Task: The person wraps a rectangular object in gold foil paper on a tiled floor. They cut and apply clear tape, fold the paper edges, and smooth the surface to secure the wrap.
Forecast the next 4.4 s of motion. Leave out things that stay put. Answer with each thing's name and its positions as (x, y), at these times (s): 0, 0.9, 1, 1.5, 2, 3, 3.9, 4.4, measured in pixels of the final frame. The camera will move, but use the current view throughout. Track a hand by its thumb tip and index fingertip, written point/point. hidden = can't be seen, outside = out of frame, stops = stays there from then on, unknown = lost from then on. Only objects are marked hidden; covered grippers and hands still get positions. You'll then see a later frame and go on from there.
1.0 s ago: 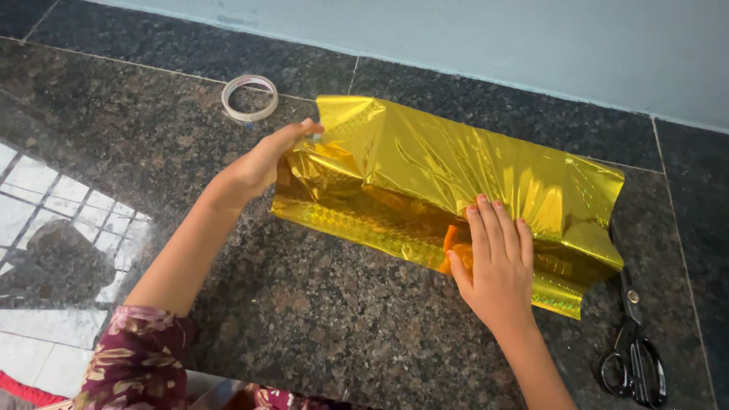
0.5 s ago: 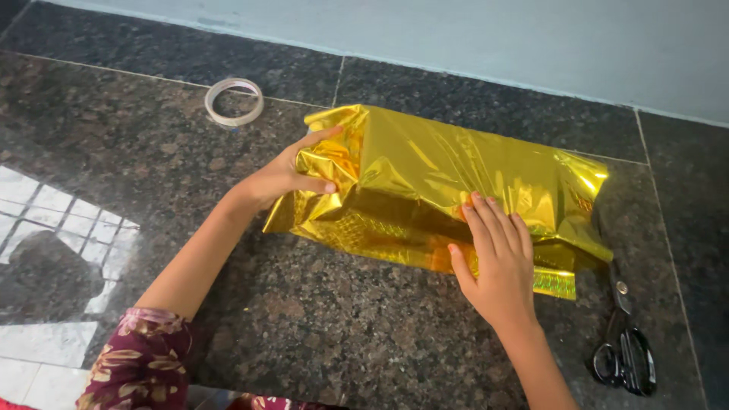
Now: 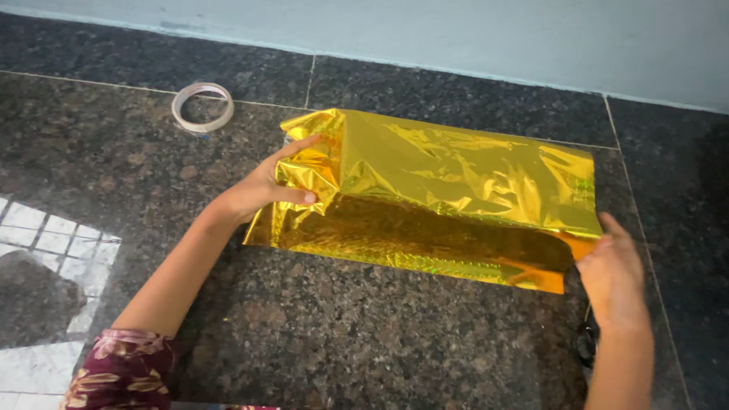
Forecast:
box wrapped in gold foil paper: (439, 198) (439, 193) (443, 200) (436, 184) (431, 167) (433, 156) (425, 138) (425, 133)
left hand: (312, 202)/(321, 138) (300, 187)/(309, 119) (294, 175)/(303, 106) (290, 126)/(287, 102) (259, 123)/(237, 103) (430, 216)/(463, 184) (452, 193)/(475, 147) (470, 175)/(470, 135)
right hand: (584, 237)/(590, 211) (580, 257)/(636, 191) (602, 258)/(665, 192) (621, 207)/(653, 178) (443, 205)/(477, 136) (472, 164)/(466, 156) (483, 7)/(490, 5) (495, 13)/(502, 10)

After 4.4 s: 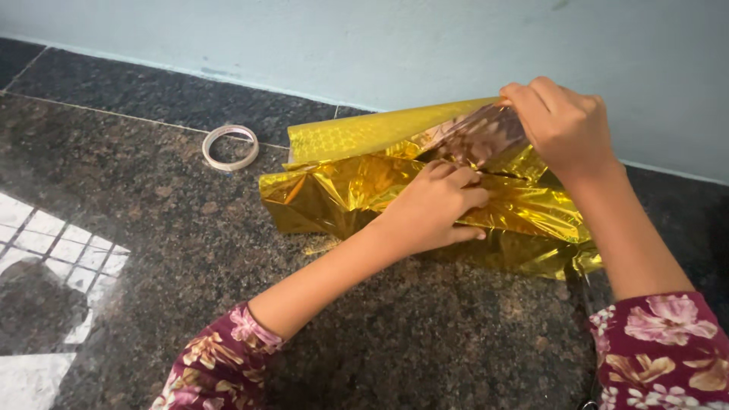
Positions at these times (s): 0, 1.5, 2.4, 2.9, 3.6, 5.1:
box wrapped in gold foil paper: (439, 194) (453, 195) (462, 186) (460, 195) (455, 216) (478, 192)
left hand: (480, 238)/(482, 199) (448, 214)/(481, 164) (461, 213)/(467, 182) (448, 203)/(475, 174) (445, 228)/(465, 196) (482, 222)/(460, 185)
right hand: (510, 94)/(516, 92) (521, 153)/(522, 146) (504, 151)/(507, 148) (497, 153)/(513, 143) (502, 160)/(514, 152) (567, 240)/(616, 211)

